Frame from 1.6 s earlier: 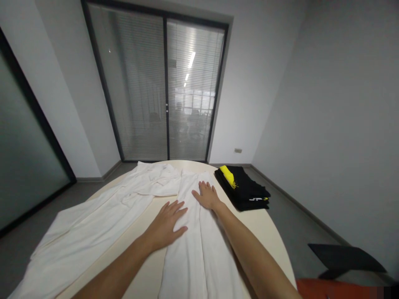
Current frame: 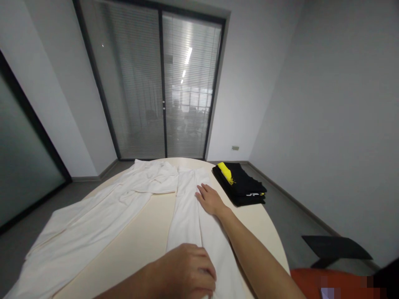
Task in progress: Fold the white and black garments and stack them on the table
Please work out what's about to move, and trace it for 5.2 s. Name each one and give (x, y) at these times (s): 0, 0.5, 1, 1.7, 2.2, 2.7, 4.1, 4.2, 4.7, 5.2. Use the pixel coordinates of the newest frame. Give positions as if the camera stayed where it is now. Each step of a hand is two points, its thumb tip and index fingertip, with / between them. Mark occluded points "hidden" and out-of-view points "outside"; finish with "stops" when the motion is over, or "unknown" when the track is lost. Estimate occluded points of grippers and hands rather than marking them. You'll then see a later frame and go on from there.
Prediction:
white T-shirt: (198, 228) (198, 231) (201, 231) (202, 230) (198, 217) (200, 215) (203, 231) (200, 238) (200, 233) (199, 248)
left hand: (211, 294)/(208, 291) outside outside outside (203, 248)/(201, 241) (199, 239)/(196, 227) (183, 244)/(185, 238) (177, 258)/(179, 249) (183, 217)/(186, 207) (180, 256)/(186, 243)
right hand: (197, 192)/(198, 186) (198, 191)/(197, 187) (203, 195)/(202, 191) (206, 194)/(205, 191) (203, 241)/(202, 234) (204, 239)/(203, 229) (206, 224)/(207, 219) (207, 236)/(206, 228) (205, 205)/(204, 202) (207, 237)/(203, 232)

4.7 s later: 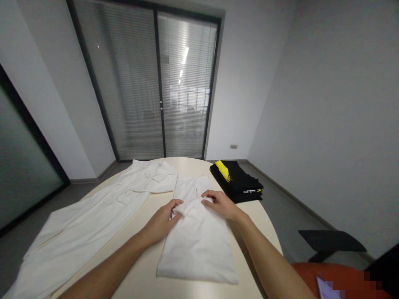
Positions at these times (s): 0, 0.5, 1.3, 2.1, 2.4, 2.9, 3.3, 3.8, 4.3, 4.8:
white T-shirt: (197, 229) (196, 244) (196, 244) (195, 239) (195, 241) (196, 242) (196, 241) (194, 241) (195, 242) (203, 223)
left hand: (181, 215)/(184, 205) (178, 252)/(184, 240) (181, 227)/(183, 213) (175, 196)/(174, 190) (172, 199)/(172, 191) (171, 200)/(169, 190) (173, 198)/(175, 191) (172, 196)/(171, 187) (182, 212)/(185, 199) (190, 261)/(203, 229)
right hand: (203, 202)/(201, 200) (205, 233)/(201, 229) (202, 214)/(199, 213) (208, 192)/(206, 193) (205, 193)/(202, 191) (204, 195)/(207, 195) (208, 196)/(206, 189) (205, 197)/(207, 193) (189, 212)/(187, 198) (199, 199)/(200, 189)

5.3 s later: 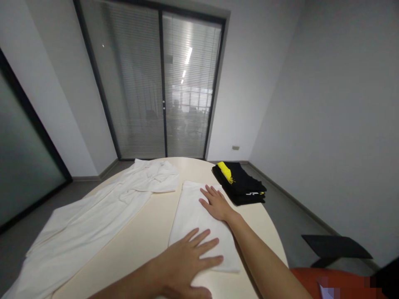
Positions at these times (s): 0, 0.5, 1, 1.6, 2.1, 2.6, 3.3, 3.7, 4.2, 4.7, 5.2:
white T-shirt: (201, 223) (205, 243) (201, 239) (199, 241) (194, 244) (191, 240) (182, 243) (184, 222) (184, 229) (183, 228) (184, 219)
left hand: outside/(225, 259) (199, 264)/(210, 233) (181, 211)/(185, 203) (176, 211)/(177, 195) (175, 205)/(175, 199) (174, 201)/(171, 192) (155, 238)/(159, 225) (167, 225)/(170, 212) (157, 254)/(159, 236) (162, 253)/(166, 237) (164, 239)/(163, 227)
right hand: (201, 200)/(201, 189) (196, 213)/(195, 198) (214, 196)/(212, 191) (210, 200)/(207, 197) (204, 200)/(201, 198) (207, 196)/(204, 192) (209, 238)/(211, 224) (206, 224)/(210, 214) (210, 246)/(212, 232) (213, 244)/(204, 229) (210, 228)/(205, 219)

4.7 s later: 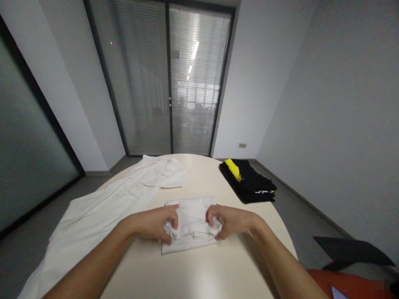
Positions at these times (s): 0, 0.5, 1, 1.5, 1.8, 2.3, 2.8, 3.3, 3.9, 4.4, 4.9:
white T-shirt: (191, 223) (193, 215) (195, 215) (198, 216) (194, 220) (208, 222) (208, 216) (208, 214) (221, 188) (241, 158) (249, 169)
left hand: (171, 247)/(175, 231) (173, 233)/(172, 222) (184, 213)/(178, 224) (190, 236)/(196, 209) (190, 220)/(195, 207) (196, 230)/(200, 205) (200, 225)/(199, 202) (202, 226)/(202, 202) (198, 220)/(196, 201) (197, 220)/(198, 204) (198, 220)/(199, 204)
right hand: (221, 240)/(212, 226) (218, 225)/(213, 216) (210, 203)/(219, 212) (206, 207)/(203, 193) (203, 220)/(196, 210) (205, 210)/(201, 196) (212, 195)/(218, 201) (214, 196)/(217, 198) (222, 171)/(218, 169) (243, 144)/(240, 142) (252, 161)/(252, 159)

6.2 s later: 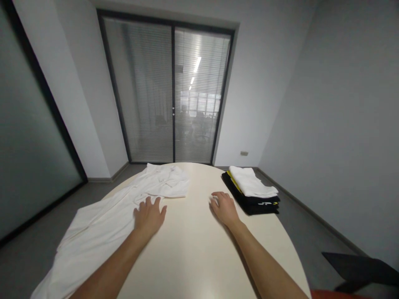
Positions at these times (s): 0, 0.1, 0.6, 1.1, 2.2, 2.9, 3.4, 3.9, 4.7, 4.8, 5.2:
white T-shirt: (114, 218) (115, 219) (146, 212) (174, 219) (176, 215) (184, 206) (188, 197) (187, 193) (180, 193) (180, 193) (180, 190)
left hand: (165, 207)/(159, 199) (165, 207)/(160, 200) (180, 217)/(172, 207) (194, 231)/(197, 226) (183, 223)/(172, 203) (177, 225)/(179, 207) (177, 237)/(181, 220) (165, 195)/(161, 197) (164, 195)/(163, 197) (165, 196)/(163, 198) (163, 194)/(161, 196)
right hand: (213, 201)/(212, 197) (214, 201)/(213, 197) (199, 213)/(196, 202) (202, 203)/(207, 196) (200, 226)/(198, 218) (203, 224)/(195, 210) (227, 204)/(227, 202) (235, 184)/(234, 193) (193, 230)/(189, 221) (193, 228)/(190, 220) (209, 202)/(207, 201)

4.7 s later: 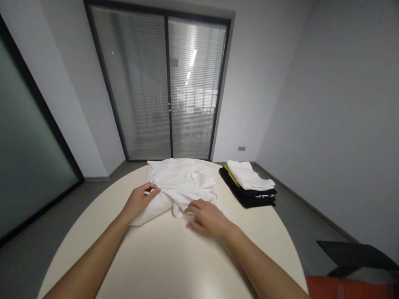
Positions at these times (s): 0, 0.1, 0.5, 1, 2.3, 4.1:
white T-shirt: (178, 189) (178, 189) (177, 185) (183, 188) (183, 219) (187, 220)
left hand: (160, 190)/(159, 193) (161, 191)/(160, 194) (158, 189)/(157, 191) (139, 176)/(138, 179) (172, 214)/(171, 198) (171, 203)/(173, 196)
right hand: (190, 224)/(186, 216) (190, 222)/(187, 214) (206, 196)/(204, 195) (225, 188)/(221, 182) (201, 264)/(190, 212) (167, 237)/(169, 224)

